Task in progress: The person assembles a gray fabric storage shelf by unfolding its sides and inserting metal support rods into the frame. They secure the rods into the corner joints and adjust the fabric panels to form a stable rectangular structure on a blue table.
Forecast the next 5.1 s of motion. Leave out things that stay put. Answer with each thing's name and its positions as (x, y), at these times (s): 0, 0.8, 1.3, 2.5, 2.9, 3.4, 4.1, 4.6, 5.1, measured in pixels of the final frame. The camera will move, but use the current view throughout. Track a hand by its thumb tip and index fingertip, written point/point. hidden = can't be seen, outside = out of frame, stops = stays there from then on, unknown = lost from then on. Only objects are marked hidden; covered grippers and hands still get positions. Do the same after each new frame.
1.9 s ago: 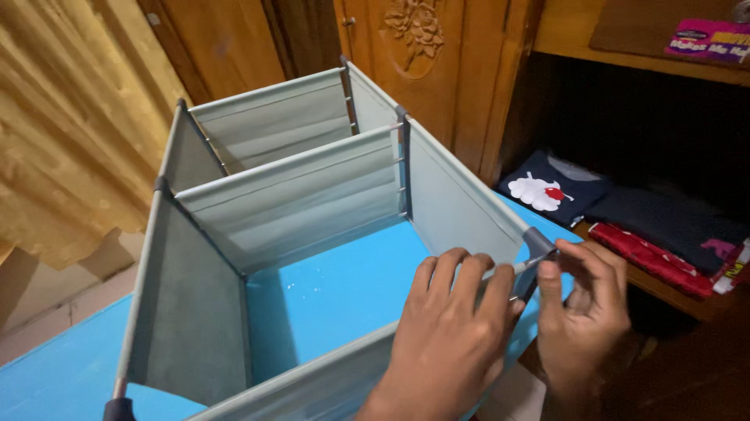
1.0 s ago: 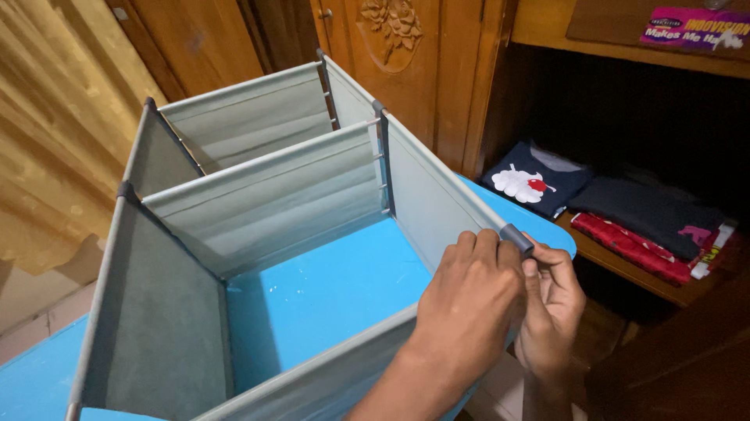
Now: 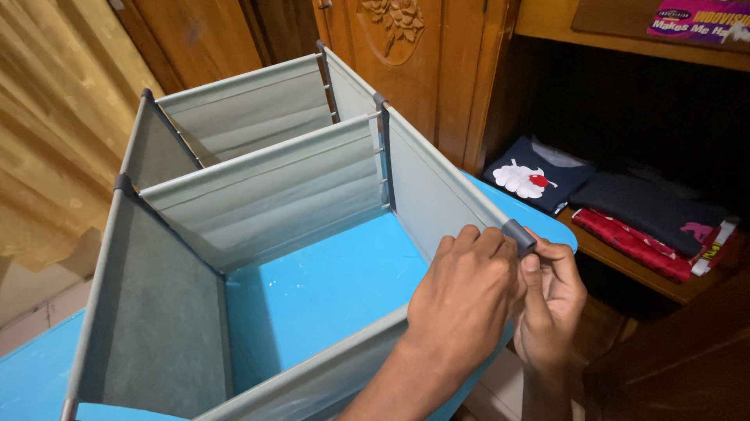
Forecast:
gray fabric panel: (328, 374) (330, 382) (331, 390) outside outside outside outside outside outside
thin metal rod: hidden hidden hidden (426, 364) outside outside outside outside outside
gray fabric storage shelf frame: (281, 202) (280, 204) (285, 205) (306, 196) stops
left hand: (516, 277)/(504, 265) (503, 282)/(502, 263) (495, 294)/(496, 273) (445, 371)/(441, 339) outside/(387, 367) outside outside outside outside
right hand: (530, 257)/(526, 249) (528, 258)/(527, 248) (530, 257)/(528, 245) (450, 368)/(455, 326) (455, 362)/(456, 335) (464, 366)/(473, 348) outside outside outside

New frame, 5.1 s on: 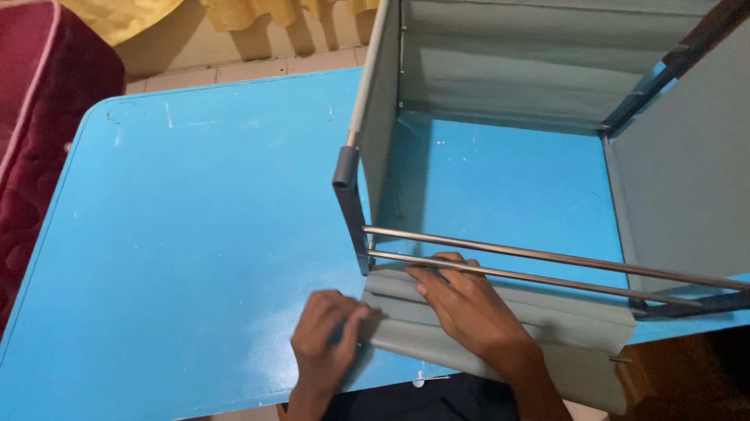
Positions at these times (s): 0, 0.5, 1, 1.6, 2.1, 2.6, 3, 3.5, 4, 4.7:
gray fabric panel: (498, 333) (487, 331) (475, 336) (431, 323) (403, 321) (393, 323) (397, 317) (398, 316) (407, 316) (407, 316)
thin metal rod: (492, 333) (477, 335) (343, 308) (313, 301) (277, 299) (243, 299) (182, 290) (198, 257) (200, 267) (199, 272)
left hand: (362, 310)/(360, 306) (338, 316)/(341, 303) (330, 312)/(334, 305) (237, 284)/(250, 283) (218, 296)/(239, 284) (212, 296)/(233, 272) (151, 282)/(168, 260) (197, 257)/(188, 240) (208, 262)/(186, 243) (216, 261)/(189, 240)
right hand: (419, 292)/(408, 270) (379, 289)/(376, 261) (360, 327)/(352, 313) (323, 323)/(319, 294) (281, 320)/(288, 302) (273, 319)/(279, 306) (285, 342)/(286, 318) (281, 345)/(285, 322) (284, 342)/(285, 321) (302, 330)/(296, 315)

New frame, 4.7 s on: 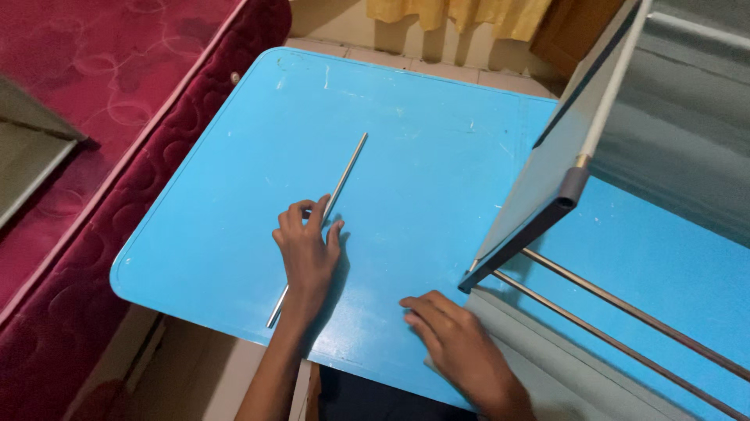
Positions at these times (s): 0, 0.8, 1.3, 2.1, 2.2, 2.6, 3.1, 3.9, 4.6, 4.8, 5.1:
gray fabric panel: (545, 363) (607, 395) (603, 403) (607, 408) (605, 411) (602, 413) (604, 420) outside outside outside outside
thin metal rod: (320, 227) (340, 222) stops
thin metal rod: hidden hidden hidden hidden hidden hidden hidden (609, 359) (619, 370) (607, 371) (594, 367)
gray fabric storage shelf frame: (674, 134) (674, 134) (674, 134) (749, 151) (744, 152) (727, 153) (718, 153) (710, 144) (710, 144) (703, 146) (699, 144)
left hand: (340, 224)/(327, 197) (457, 365)/(442, 350) (463, 292)/(457, 262) (482, 284)/(484, 277) (483, 284)/(483, 278) (478, 281)/(482, 269) (472, 278)/(479, 262) (542, 348)/(527, 341) outside outside outside
right hand: (407, 321)/(402, 304) (502, 351)/(500, 329) (497, 306)/(487, 285) (478, 293)/(474, 283) (479, 297)/(474, 286) (479, 295)/(472, 280) (475, 297)/(471, 289) (564, 365)/(568, 326) outside outside outside

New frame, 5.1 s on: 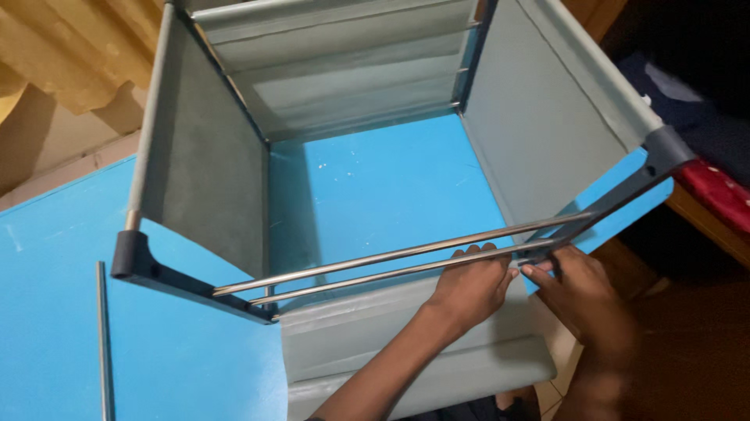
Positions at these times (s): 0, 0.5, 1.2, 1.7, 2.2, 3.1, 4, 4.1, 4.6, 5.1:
gray fabric panel: (410, 351) (410, 352) (414, 352) (414, 354) (412, 357) (406, 357) (405, 363) (406, 369) (376, 382) (333, 390)
thin metal rod: (401, 292) (402, 293) (405, 292) (405, 294) (403, 298) (404, 298) (402, 304) (407, 307) (374, 325) (316, 337)
left hand: (516, 274)/(500, 269) (525, 268)/(513, 266) (527, 272)/(517, 259) (527, 272)/(519, 264) (523, 272)/(514, 261) (525, 272)/(515, 263) (535, 279)/(525, 279) (541, 281)/(532, 274) (501, 268)/(496, 264) (427, 259)/(426, 258)
right hand: (526, 268)/(537, 249) (531, 269)/(539, 256) (533, 264)/(542, 269) (533, 265)/(544, 271) (537, 266)/(533, 265) (533, 264)/(532, 263) (536, 265)/(532, 268) (540, 268)/(534, 265) (539, 294)/(538, 270) (458, 360)/(456, 307)

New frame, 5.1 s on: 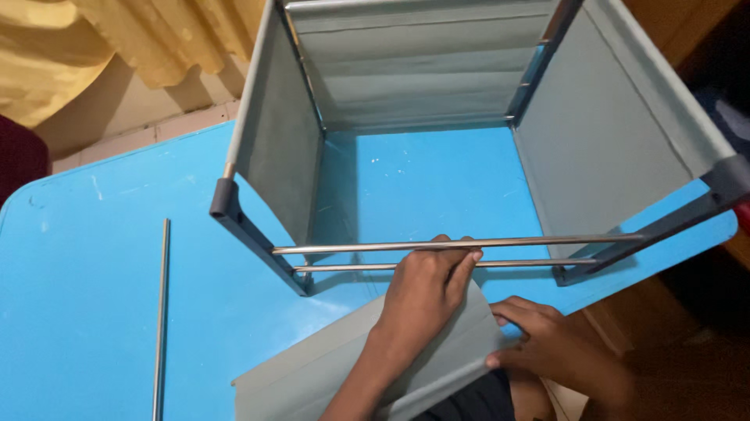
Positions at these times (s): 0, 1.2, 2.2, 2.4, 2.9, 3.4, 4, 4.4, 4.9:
gray fabric panel: (363, 368) outside outside outside outside outside outside outside outside
thin metal rod: (357, 313) (399, 313) (479, 293) (471, 262) (262, 324) (145, 311) (161, 337) (192, 328) (231, 311)
left hand: (475, 255)/(473, 255) (389, 324)/(392, 316) (260, 385)/(269, 373) (224, 375)/(232, 357) (223, 347)/(236, 328) (188, 334)/(211, 336) (175, 361)/(195, 363) (16, 409)/(70, 394) outside
right hand: (487, 362)/(490, 311) (507, 252)/(498, 265) (601, 243)/(579, 250) (600, 244)/(574, 253) (419, 306)/(416, 315) (274, 395)/(285, 380) (179, 332)/(112, 342) (186, 311)/(148, 317) (238, 306)/(188, 310)

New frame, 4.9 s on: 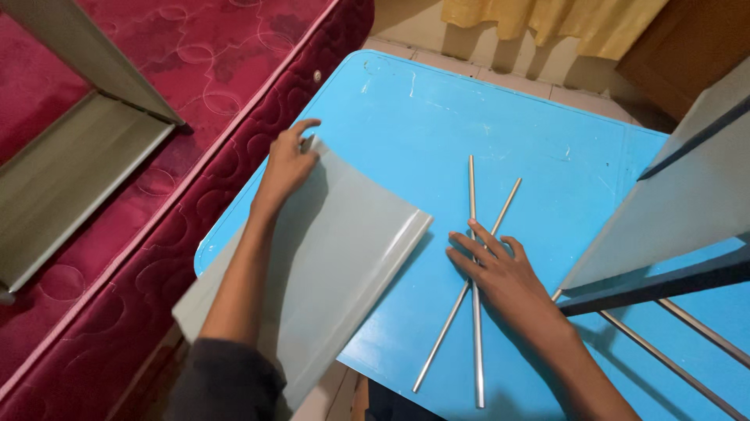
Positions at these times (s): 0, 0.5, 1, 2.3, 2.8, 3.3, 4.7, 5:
gray fabric panel: (311, 269) (310, 244) (317, 243) stops
thin metal rod: (469, 282) (469, 282) (471, 284) (330, 193) (334, 210) (340, 215) (362, 208) (369, 208)
thin metal rod: (476, 277) (491, 286) (484, 296) (315, 210) (298, 203) (315, 210) stops
left hand: (311, 154)/(314, 122) (353, 173)/(350, 149) (380, 213)/(370, 183) (292, 258)/(295, 248) (285, 254)/(277, 237) (263, 220)/(243, 202) (259, 219)/(236, 205) (280, 218)/(263, 197)
right hand: (486, 278)/(449, 247) (506, 288)/(464, 256) (494, 292)/(468, 272) (356, 205)/(332, 199) (348, 224)/(340, 215) (360, 225)/(349, 217) (368, 229)/(354, 214) (365, 231)/(357, 219)

